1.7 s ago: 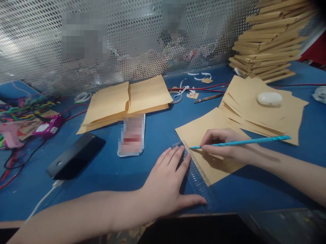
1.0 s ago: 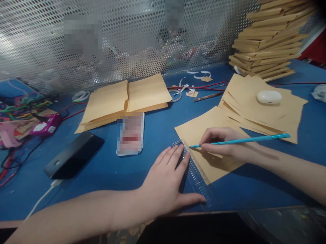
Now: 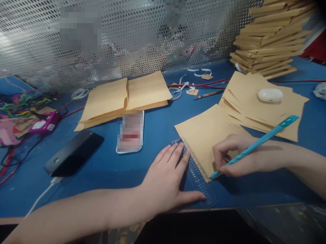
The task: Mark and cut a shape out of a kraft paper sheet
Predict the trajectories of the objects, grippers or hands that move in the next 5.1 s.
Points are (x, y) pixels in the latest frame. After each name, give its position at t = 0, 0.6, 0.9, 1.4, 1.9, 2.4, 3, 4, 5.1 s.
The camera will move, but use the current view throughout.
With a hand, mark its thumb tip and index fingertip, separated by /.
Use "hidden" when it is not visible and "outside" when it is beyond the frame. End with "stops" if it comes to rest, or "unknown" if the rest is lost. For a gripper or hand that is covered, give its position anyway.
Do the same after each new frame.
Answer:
turquoise pencil: (253, 147) (259, 128) (246, 132) (225, 129) (217, 130) (215, 132) (215, 130) (214, 133) (214, 133)
clear plastic ruler: (195, 172) (192, 171) (192, 165) (188, 152) (188, 152) hidden hidden (188, 151) hidden
left hand: (207, 202)/(189, 152) (202, 198)/(189, 150) (201, 189)/(188, 145) (193, 169)/(183, 135) (193, 168)/(185, 135) unknown
right hand: (225, 171)/(226, 173) (212, 137)/(214, 137) (209, 132)/(203, 130) (206, 127)/(204, 126) (202, 129)/(198, 129) (201, 132)/(196, 131) (201, 131)/(197, 130) (202, 134)/(196, 133) (202, 135)/(196, 133)

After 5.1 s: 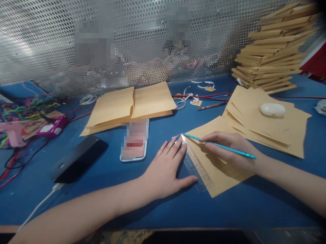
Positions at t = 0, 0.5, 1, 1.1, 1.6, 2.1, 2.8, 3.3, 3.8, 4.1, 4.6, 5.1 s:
turquoise pencil: (219, 146) (226, 148) (264, 153) (264, 144) (253, 145) (247, 149) (247, 150) (247, 150) (247, 150) (246, 150) (251, 153) (263, 165)
clear plastic ruler: hidden (192, 163) (192, 162) (192, 162) (199, 180) (203, 184) stops
right hand: (207, 147)/(200, 144) (210, 148)/(205, 147) (242, 158)/(235, 164) (238, 147)/(231, 156) (212, 151)/(217, 151) (210, 154)/(215, 155) (209, 154)/(214, 155) (209, 154)/(214, 155) (210, 154)/(213, 155) (209, 155)/(213, 155) (212, 158)/(217, 158) (240, 192)/(243, 191)

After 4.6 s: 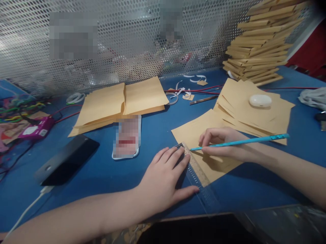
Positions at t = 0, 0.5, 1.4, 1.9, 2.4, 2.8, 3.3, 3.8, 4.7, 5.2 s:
turquoise pencil: (238, 142) (249, 153) (231, 131) (215, 132) (214, 133) (214, 131) (213, 134) (212, 135) (212, 135) (219, 134)
clear plastic ruler: (196, 176) (196, 175) (188, 161) (188, 158) (187, 155) (187, 154) (188, 154) (188, 154) hidden hidden
left hand: (199, 191)/(191, 155) (198, 190)/(190, 156) (193, 178)/(182, 142) unknown
right hand: (203, 150)/(208, 150) (228, 179)/(231, 178) (209, 128)/(200, 127) (200, 132)/(197, 131) (199, 133)/(195, 133) (199, 131)/(196, 130) (199, 134)/(195, 133) (201, 135)/(196, 134) (201, 135)/(195, 134) (204, 136)/(199, 134)

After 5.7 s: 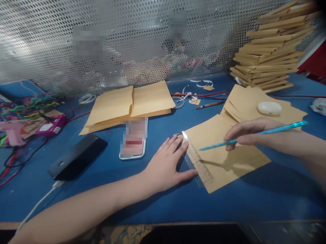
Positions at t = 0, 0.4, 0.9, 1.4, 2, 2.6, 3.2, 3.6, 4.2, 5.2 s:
turquoise pencil: (252, 136) (244, 136) (243, 140) (244, 141) (244, 141) (244, 141) (244, 141) (255, 148) (261, 135) (223, 136)
clear plastic ruler: (194, 158) (200, 175) (205, 181) (206, 181) (206, 181) (205, 181) (206, 182) (206, 182) (202, 176) (195, 157)
left hand: (199, 174)/(190, 142) (205, 200)/(196, 158) (209, 203)/(200, 161) (210, 204)/(200, 161) (210, 203)/(200, 161) (211, 204)/(201, 161) (213, 204)/(201, 161) (211, 204)/(202, 162) (208, 195)/(197, 155) (203, 170)/(190, 139)
right hand: (233, 139)/(225, 141) (213, 147)/(221, 143) (211, 148)/(219, 147) (210, 147)/(219, 147) (210, 148)/(219, 147) (210, 150)/(219, 147) (210, 149)/(219, 148) (224, 167)/(234, 162) (220, 144)/(227, 143) (209, 134)/(204, 134)

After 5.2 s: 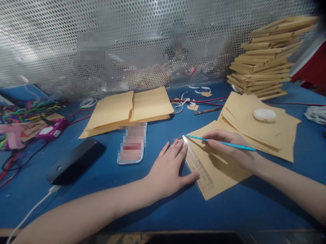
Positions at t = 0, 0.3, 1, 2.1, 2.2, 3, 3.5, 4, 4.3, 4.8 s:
turquoise pencil: (220, 142) (219, 143) (219, 145) (248, 151) (254, 148) (239, 142) stops
clear plastic ruler: (193, 163) (193, 163) (194, 163) (194, 163) (194, 163) (203, 184) stops
left hand: (200, 176)/(188, 144) (200, 176)/(188, 144) (200, 175)/(189, 144) (201, 175)/(189, 145) (200, 175)/(189, 145) (203, 197)/(199, 164) (206, 198)/(199, 164) unknown
right hand: (206, 140)/(202, 139) (206, 141)/(202, 140) (207, 143)/(201, 142) (229, 153)/(223, 156) (234, 146)/(227, 151) (211, 143)/(220, 147) (210, 142)/(219, 147) (210, 144)/(220, 147) stops

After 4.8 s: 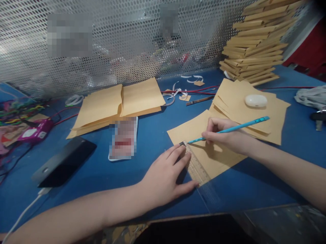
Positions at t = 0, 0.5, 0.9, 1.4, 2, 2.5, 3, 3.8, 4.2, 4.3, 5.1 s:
turquoise pencil: (229, 130) (229, 130) (241, 140) (251, 118) (237, 118) (237, 116) (247, 113) (274, 151) (258, 143) (257, 143) (256, 142)
clear plastic ruler: (195, 173) (195, 173) (195, 173) (183, 176) (178, 170) (177, 170) (174, 167) stops
left hand: (198, 185)/(192, 155) (198, 185)/(192, 154) (197, 185)/(192, 155) (188, 182)/(181, 157) (182, 170)/(174, 152) (180, 171)/(182, 156) (188, 193)/(198, 187) stops
right hand: (202, 135)/(210, 136) (200, 135)/(210, 136) (216, 156)/(227, 153) (216, 123)/(221, 126) (216, 119)/(216, 116) (218, 117)/(217, 114) (222, 105)/(223, 110) (208, 150)/(222, 153) stops

